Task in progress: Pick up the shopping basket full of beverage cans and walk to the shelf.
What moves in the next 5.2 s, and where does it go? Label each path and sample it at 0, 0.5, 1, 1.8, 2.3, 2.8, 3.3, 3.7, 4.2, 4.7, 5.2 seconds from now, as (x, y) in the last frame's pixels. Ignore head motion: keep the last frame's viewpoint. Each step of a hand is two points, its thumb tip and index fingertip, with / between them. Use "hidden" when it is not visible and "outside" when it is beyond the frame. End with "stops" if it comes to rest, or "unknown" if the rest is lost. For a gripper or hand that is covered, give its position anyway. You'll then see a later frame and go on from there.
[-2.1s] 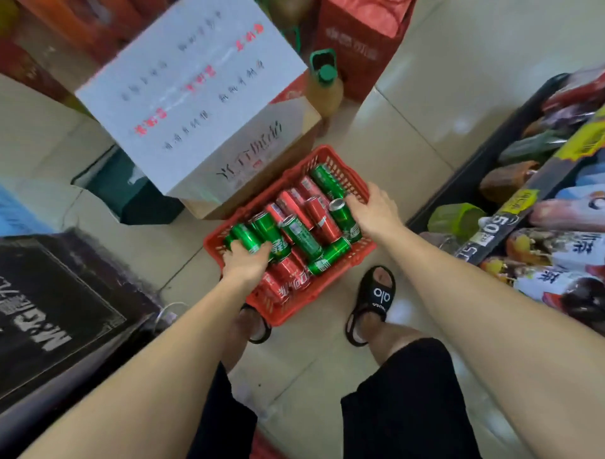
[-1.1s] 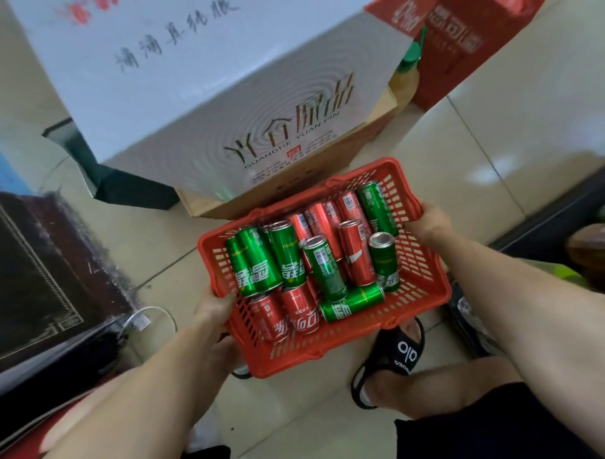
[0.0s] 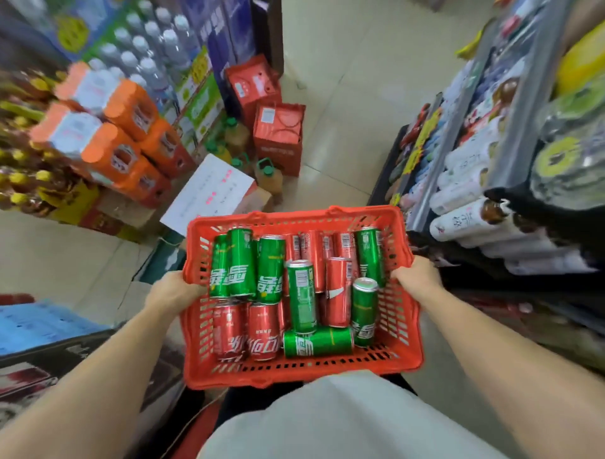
red shopping basket: (301, 295) (377, 367) outside outside outside outside outside outside outside outside outside
left hand: (209, 292)/(200, 292) (288, 291)/(287, 271) (477, 354)/(483, 344) outside outside outside outside outside outside outside outside
right hand: (390, 274)/(398, 272) (474, 425)/(477, 419) outside outside outside outside outside outside outside outside outside

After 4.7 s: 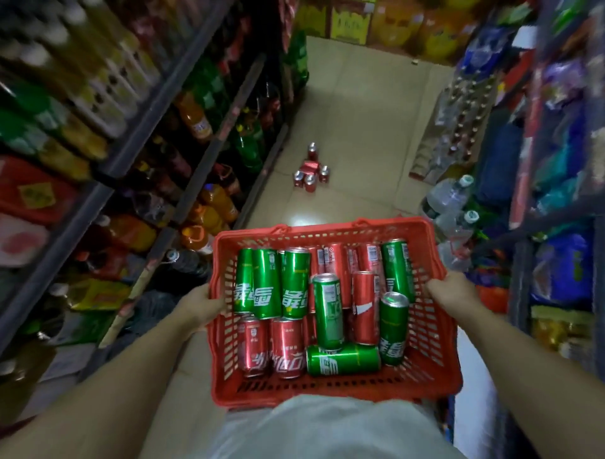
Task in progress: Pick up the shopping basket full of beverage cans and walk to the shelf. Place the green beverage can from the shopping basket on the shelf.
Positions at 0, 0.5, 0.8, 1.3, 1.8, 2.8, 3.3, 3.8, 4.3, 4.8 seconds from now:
red shopping basket: (333, 310) (321, 185) (304, 163) (289, 193) (282, 211) stops
bunch of green Sprite cans: (297, 291) (297, 291) (297, 291) (297, 291) (297, 291) (297, 291) (297, 291) (266, 220) stops
left hand: (231, 313)/(227, 304) (246, 204)/(245, 205) (257, 195)/(250, 197) (268, 236)/(261, 237) (266, 252)/(263, 250) (261, 247)/(259, 249) (255, 222)/(242, 225) (265, 225)/(246, 238) stops
right hand: (423, 284)/(428, 291) (386, 157)/(388, 161) (342, 125)/(346, 131) (301, 157)/(296, 157) (288, 181)/(286, 180) (284, 177)/(282, 177) (282, 178)/(281, 168) (272, 213)/(270, 203) (261, 212)/(261, 208) (258, 215)/(256, 213)

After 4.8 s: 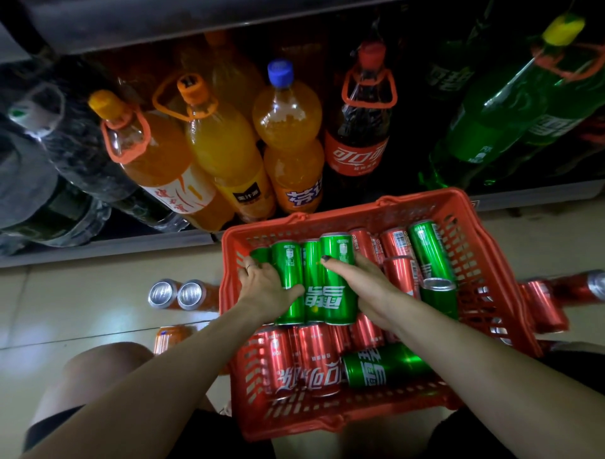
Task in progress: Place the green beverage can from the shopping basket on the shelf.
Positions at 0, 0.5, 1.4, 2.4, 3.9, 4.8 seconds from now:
bunch of green Sprite cans: (315, 280) (318, 278) (333, 277) hidden hidden hidden
left hand: (300, 286)/(263, 272) (332, 263)/(309, 259) (343, 276)/(330, 253) unknown
right hand: (317, 264)/(326, 251) (323, 248)/(317, 248) (327, 255)/(325, 243) unknown

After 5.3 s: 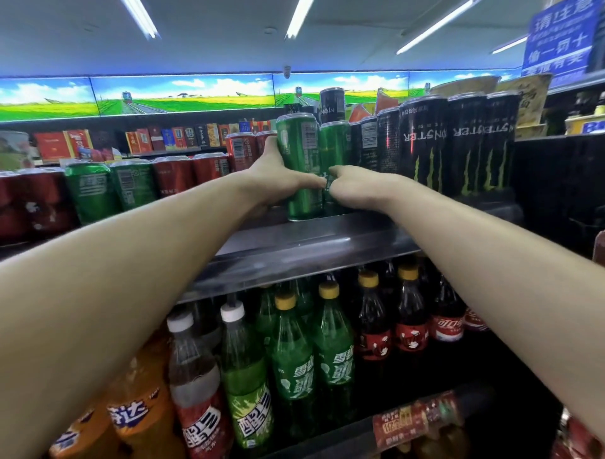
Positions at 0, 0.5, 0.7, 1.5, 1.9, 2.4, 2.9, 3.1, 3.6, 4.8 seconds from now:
bunch of green Sprite cans: (315, 167) (325, 163) (325, 164) (327, 163) (321, 165) hidden hidden hidden hidden hidden
left hand: (329, 185)/(291, 151) (332, 172)/(289, 143) (331, 176)/(291, 144) (323, 202)/(304, 190) (290, 182)/(287, 172) outside outside outside outside outside
right hand: (336, 186)/(339, 173) (345, 186)/(337, 179) (342, 177)/(348, 161) (340, 184)/(334, 175) (342, 139)/(342, 148) (173, 431)/(169, 453) outside outside outside outside

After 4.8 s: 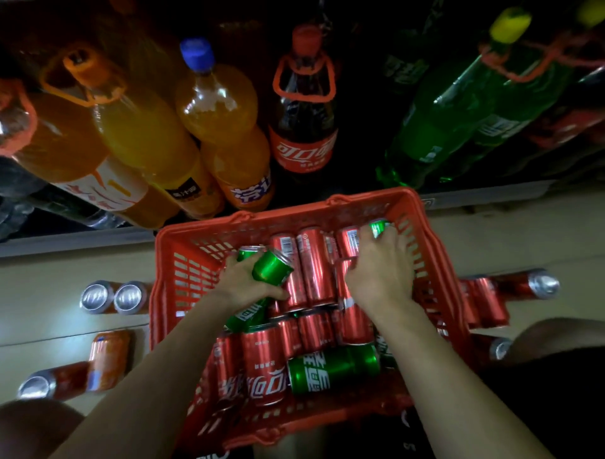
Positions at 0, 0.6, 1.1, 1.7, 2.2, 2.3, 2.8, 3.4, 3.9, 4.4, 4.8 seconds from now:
bunch of green Sprite cans: (255, 287) (261, 285) (296, 268) (311, 220) hidden hidden hidden hidden hidden hidden hidden
left hand: (289, 299)/(271, 260) (290, 303)/(277, 256) (308, 280)/(298, 250) (332, 229)/(300, 175) unknown
right hand: (357, 266)/(364, 234) (376, 313)/(377, 284) (318, 246)/(325, 233) (345, 154)/(323, 145) unknown

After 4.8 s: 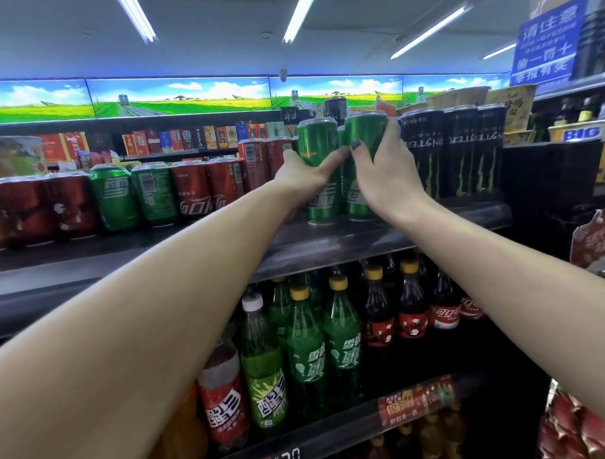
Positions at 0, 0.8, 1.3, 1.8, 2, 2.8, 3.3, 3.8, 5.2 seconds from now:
bunch of green Sprite cans: (340, 168) (352, 165) (355, 165) (354, 165) (353, 165) (349, 165) (350, 165) (343, 183) hidden
left hand: (352, 140)/(304, 153) (350, 175)/(306, 157) (337, 169)/(315, 141) (340, 169)/(307, 159) (341, 170)/(306, 160) (345, 179)/(314, 174) (344, 176)/(316, 175) (270, 280)/(269, 254) outside
right hand: (358, 140)/(383, 118) (372, 176)/(386, 129) (380, 179)/(390, 146) (377, 181)/(387, 144) (377, 186)/(389, 146) (370, 187)/(381, 147) (362, 191)/(377, 156) (336, 281)/(340, 267) outside

